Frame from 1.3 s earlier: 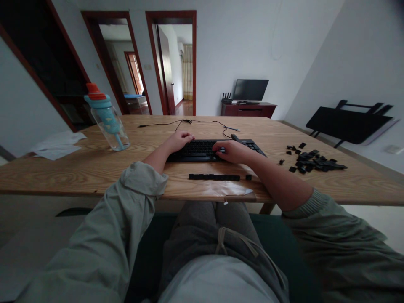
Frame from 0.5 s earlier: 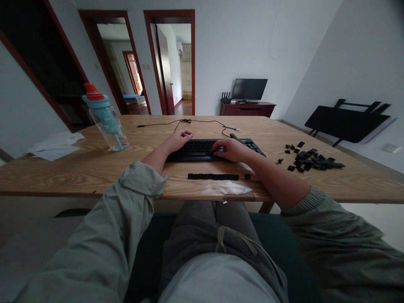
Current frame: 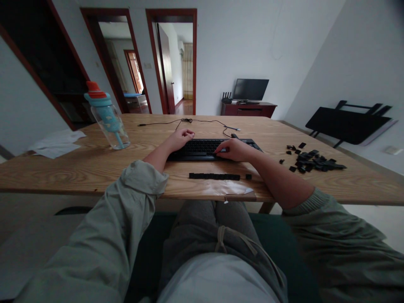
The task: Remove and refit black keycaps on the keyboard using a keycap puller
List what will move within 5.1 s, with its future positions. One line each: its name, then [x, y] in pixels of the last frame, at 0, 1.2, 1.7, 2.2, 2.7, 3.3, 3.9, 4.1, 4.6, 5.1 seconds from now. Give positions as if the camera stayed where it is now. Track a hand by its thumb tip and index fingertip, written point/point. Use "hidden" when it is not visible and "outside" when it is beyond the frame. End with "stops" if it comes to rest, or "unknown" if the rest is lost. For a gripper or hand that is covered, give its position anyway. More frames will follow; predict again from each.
right hand: [219, 155]/[215, 156] [219, 156]/[214, 156] [222, 153]/[215, 151] [222, 155]/[213, 154] [288, 146]/[280, 148] [280, 170]/[271, 164] [269, 167]/[258, 163] [263, 166]/[254, 164] [275, 169]/[266, 166] [248, 139]/[245, 139]

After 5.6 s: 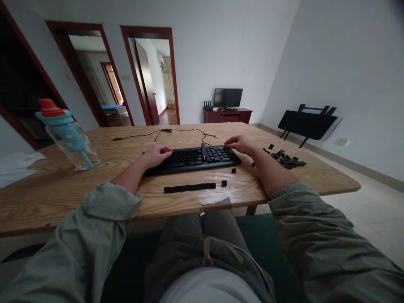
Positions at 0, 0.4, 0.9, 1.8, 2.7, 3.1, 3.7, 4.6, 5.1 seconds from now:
right hand: [226, 145]/[225, 145] [229, 148]/[223, 147] [226, 148]/[222, 148] [225, 149]/[222, 148] [233, 154]/[231, 153] [235, 158]/[232, 157] [234, 151]/[234, 153] [234, 160]/[230, 159] [237, 159]/[232, 159]

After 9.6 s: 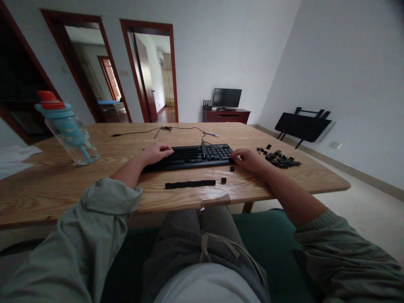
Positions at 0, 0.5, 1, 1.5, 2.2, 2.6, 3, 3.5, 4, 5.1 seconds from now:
black keycap: hidden hidden hidden [233, 156] [231, 158] [231, 160] [231, 167] [229, 162] [244, 157] [236, 153]
right hand: [235, 159]/[229, 160] [234, 160]/[230, 159] [235, 159]/[230, 158] [235, 160]/[232, 158] [234, 159]/[229, 159] [232, 159]/[230, 157] [233, 167]/[232, 166] [229, 165]/[229, 164] [245, 161]/[243, 154] [237, 156]/[232, 153]

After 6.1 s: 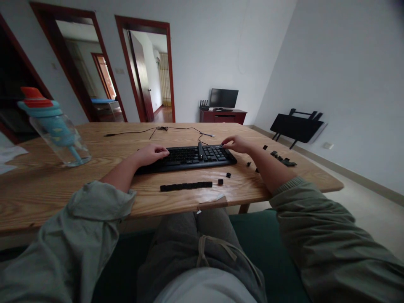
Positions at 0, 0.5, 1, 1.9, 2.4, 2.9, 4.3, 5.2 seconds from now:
left hand: [170, 154]/[169, 157] [170, 154]/[169, 157] [170, 154]/[169, 157] [170, 155]/[169, 157] [170, 155]/[170, 157] [170, 155]/[169, 157] [171, 155]/[170, 157] [157, 144]/[154, 147]

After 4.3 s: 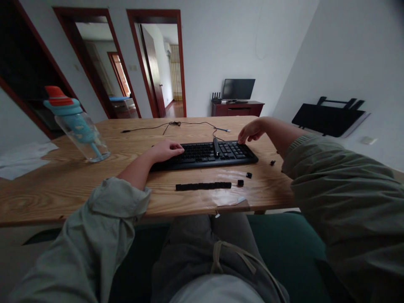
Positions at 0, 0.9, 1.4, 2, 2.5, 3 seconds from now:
left hand: [185, 151]/[183, 153] [170, 140]/[168, 143] [173, 141]/[172, 143] [173, 140]/[171, 141] [179, 136]/[178, 138] [158, 140]/[161, 144]

